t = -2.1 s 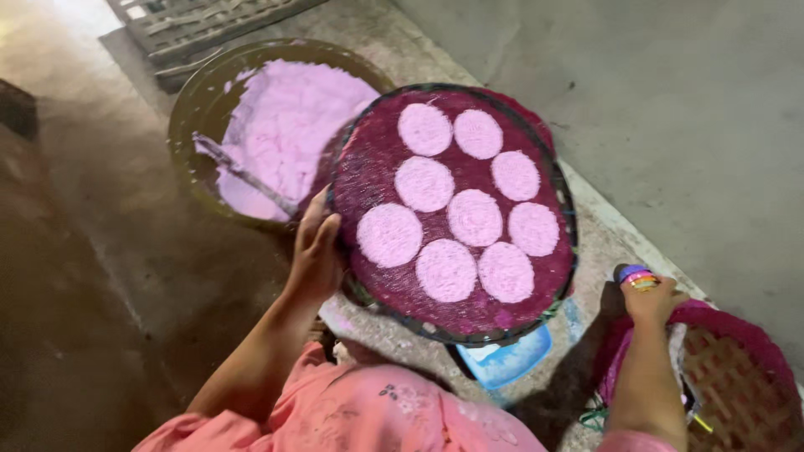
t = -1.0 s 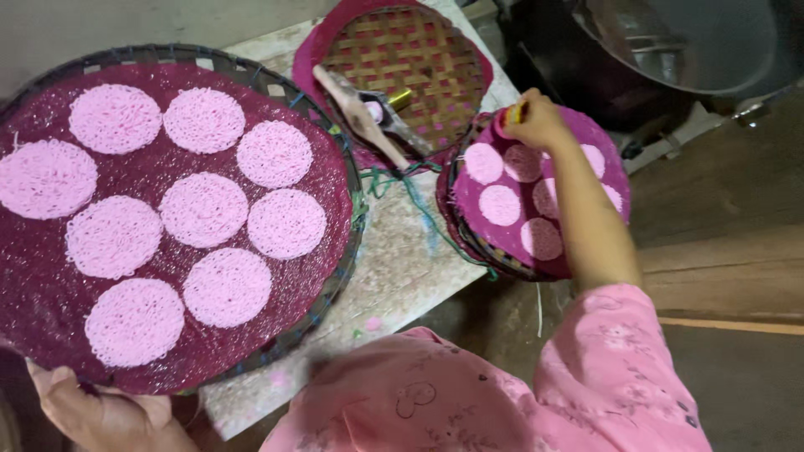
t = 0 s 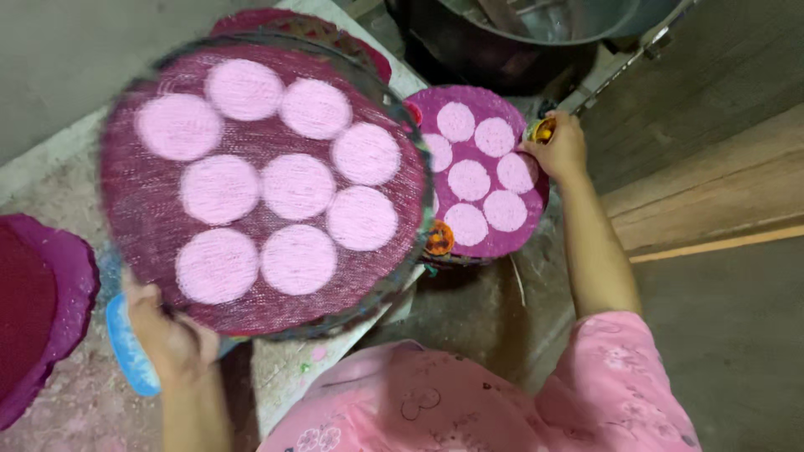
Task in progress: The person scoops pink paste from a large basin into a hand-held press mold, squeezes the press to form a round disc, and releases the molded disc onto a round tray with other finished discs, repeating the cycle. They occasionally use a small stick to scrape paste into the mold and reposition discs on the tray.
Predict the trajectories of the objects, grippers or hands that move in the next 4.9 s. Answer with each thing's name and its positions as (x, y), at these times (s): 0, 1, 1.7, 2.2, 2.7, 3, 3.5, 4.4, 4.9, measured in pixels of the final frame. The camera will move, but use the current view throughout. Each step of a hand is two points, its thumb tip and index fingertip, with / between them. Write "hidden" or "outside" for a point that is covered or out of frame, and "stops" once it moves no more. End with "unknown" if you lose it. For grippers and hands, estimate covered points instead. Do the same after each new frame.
round tray with nine pink discs: (266, 188) (461, 175) (436, 178) stops
small yellow cup: (543, 131) (580, 221) (210, 242) (193, 228) (193, 228) (193, 228) hidden hidden hidden
hand press with brass nozzle: (364, 65) (364, 65) (364, 65) (215, 145) (348, 198) (384, 209) (361, 189) (241, 261) (268, 233)
round woven bamboo tray: (308, 33) (308, 33) (308, 33) (308, 33) (168, 105) (172, 79) outside outside outside
round dark red mesh liner: (19, 314) (19, 314) (19, 314) (19, 314) (19, 314) (19, 314) (19, 314) outside outside
left hand: (154, 286)/(139, 239) (362, 166)/(357, 130) (31, 441)/(12, 414) outside (139, 149)/(132, 146) (119, 98)/(80, 108) outside outside outside
right hand: (514, 141)/(548, 107) (560, 222)/(562, 189) (84, 315)/(51, 255) (187, 213)/(210, 161) (304, 287)/(314, 253) (353, 288)/(356, 257) (283, 314)/(288, 251) outside/(121, 370) (146, 418)/(158, 326)

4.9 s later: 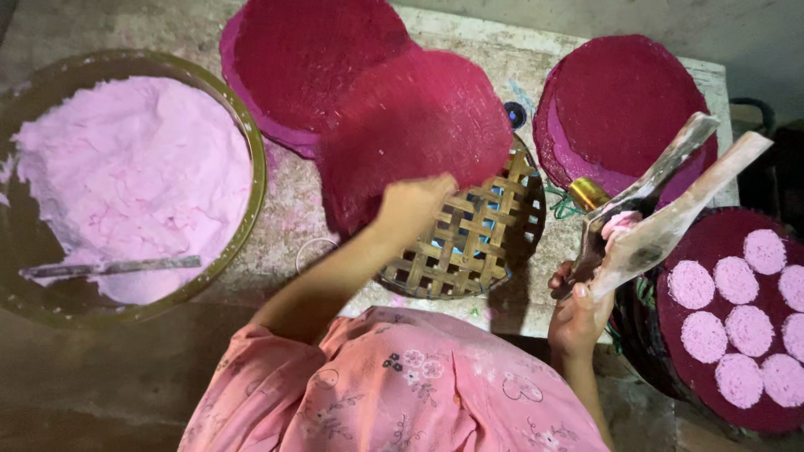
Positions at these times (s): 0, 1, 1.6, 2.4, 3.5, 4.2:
hand press with brass nozzle: (624, 234) (555, 196) (443, 224) (428, 189) (410, 177) (510, 194)
round dark red mesh liner: (415, 141) (438, 196) stops
thin white ring mold: (318, 260) (310, 247) (384, 230) stops
left hand: (450, 194)/(449, 192) (295, 246)/(291, 249) (277, 166)/(333, 145) (281, 154)/(308, 170) (269, 135)/(299, 153) (357, 234)/(359, 219)
right hand: (579, 289)/(608, 244) (515, 274)/(502, 231) (467, 229)/(451, 264) (422, 203)/(458, 220) (412, 192)/(425, 200) (518, 237)/(486, 229)

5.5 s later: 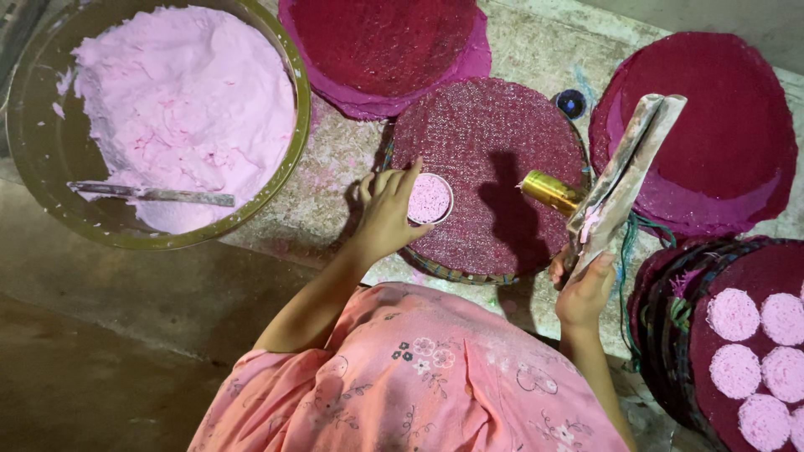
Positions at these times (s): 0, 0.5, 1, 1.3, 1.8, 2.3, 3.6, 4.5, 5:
hand press with brass nozzle: (595, 220) (587, 217) (303, 307) (118, 282) (124, 157) (53, 157) (8, 168) (14, 162) (21, 162)
thin white ring mold: (427, 200) (433, 143) (433, 143) (433, 143) (433, 143) (417, 111) (391, 115) stops
flat scraping stick: (152, 193) (152, 193) (152, 193) (152, 193) (152, 193) (152, 193) (152, 193) (112, 91) (151, 177)
left hand: (431, 229)/(417, 158) (456, 180)/(449, 80) (294, 325)/(323, 273) (62, 284)/(99, 240) (100, 200)/(131, 205) (97, 182)/(89, 164) (64, 183)/(40, 168) (53, 161)/(12, 142) (62, 161)/(40, 150)
right hand: (615, 254)/(567, 249) (602, 254)/(558, 246) (340, 301)/(329, 226) (168, 260)/(186, 241) (145, 50)/(90, 28) (394, 125)/(403, 119) (230, 138)/(227, 114) (99, 115)/(106, 113) (183, 181)/(172, 169)

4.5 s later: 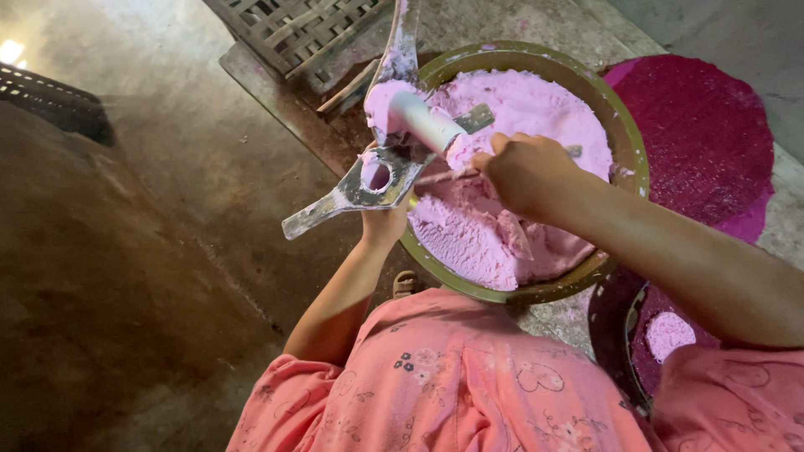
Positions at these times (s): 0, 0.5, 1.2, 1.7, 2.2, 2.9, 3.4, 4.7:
hand press with brass nozzle: (383, 163) (385, 165) (466, 184) (442, 163) (439, 139) (454, 161) (447, 154) (404, 79)
flat scraping stick: (521, 158) (470, 221) (575, 205) (569, 160) (569, 171) (577, 181) (568, 160) (472, 199)
left hand: (410, 176)/(393, 148) (413, 177)/(408, 164) (478, 205)/(480, 171) (458, 175)/(462, 134) (460, 160)/(449, 126) (449, 177)/(476, 137) (451, 152)/(463, 101) (404, 94)/(381, 37)
right hand: (494, 170)/(488, 164) (502, 241)/(487, 221) (602, 223)/(593, 207) (656, 213)/(629, 185) (611, 209)/(595, 187) (583, 216)/(572, 197) (661, 211)/(621, 176) (479, 223)/(475, 193)

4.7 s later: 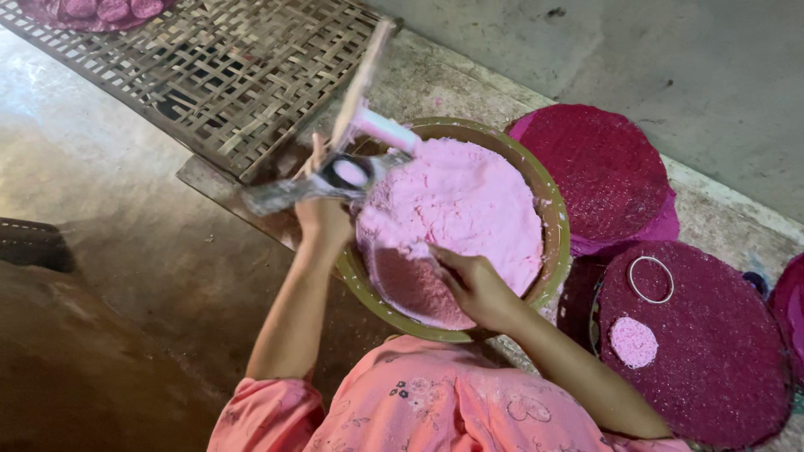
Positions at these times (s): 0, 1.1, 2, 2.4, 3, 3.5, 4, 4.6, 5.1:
hand press with brass nozzle: (345, 163) (680, 394) outside outside (667, 366) (677, 318) (680, 317) (665, 317) (670, 306)
round woven bamboo tray: (691, 345) (691, 345) (680, 325) (691, 308) stops
round dark red mesh liner: (695, 343) (695, 343) (686, 322) (694, 305) stops
thin white ring mold: (651, 280) (651, 280) (651, 280) (635, 319) (630, 325) stops
flat scraping stick: (427, 255) (420, 279) stops
left hand: (348, 175)/(318, 134) (664, 415)/(681, 386) (584, 324)/(571, 275) (596, 344)/(601, 340) (629, 255)/(676, 261) (602, 230)/(617, 234) (607, 234)/(624, 239) (601, 232)/(615, 240) (613, 218)/(629, 227)
right hand: (439, 275)/(430, 248) (731, 440)/(788, 399) outside/(752, 407) outside/(753, 409) (750, 423)/(670, 406) (727, 348)/(689, 389) (721, 344)/(707, 386) (704, 341)/(686, 388) (699, 333)/(679, 356)

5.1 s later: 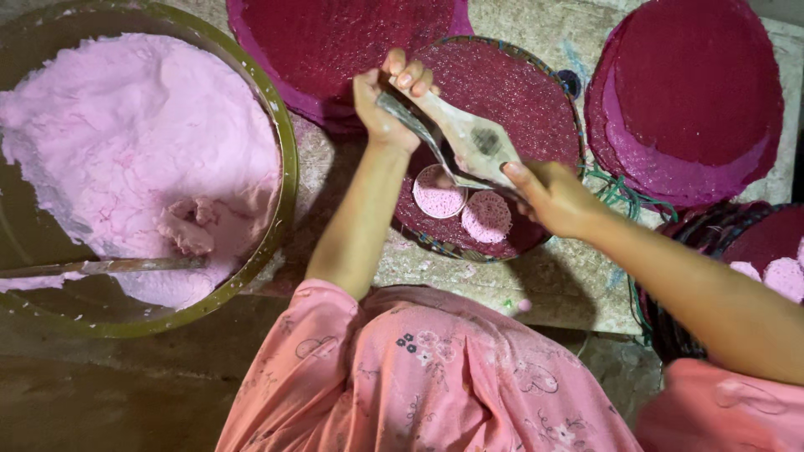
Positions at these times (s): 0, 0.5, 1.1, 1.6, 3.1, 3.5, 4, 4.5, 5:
hand press with brass nozzle: (475, 147) (552, 153) (630, 170) (623, 172) (487, 135) (477, 154) (498, 191) (323, 346) (105, 223)
round woven bamboo tray: (480, 151) (480, 151) (478, 150) (507, 159) stops
round dark red mesh liner: (477, 148) (477, 148) (477, 148) (506, 159) stops
thin white ring mold: (440, 191) (440, 192) (420, 123) (441, 169) (501, 184) stops
left hand: (374, 56)/(396, 63) (435, 221)/(429, 139) (392, 115)/(361, 66) (424, 210)/(440, 193) (383, 55)/(415, 84) (374, 76)/(410, 103) (466, 198)/(482, 200) (240, 333)/(268, 301) (131, 266)/(147, 248)
right hand: (510, 166)/(509, 192) (602, 206)/(539, 189) (661, 237)/(597, 200) (657, 231)/(588, 201) (521, 149)/(538, 169) (514, 163)/(521, 187) (566, 246)/(581, 173) (408, 358)/(394, 331) (144, 119)/(57, 95)

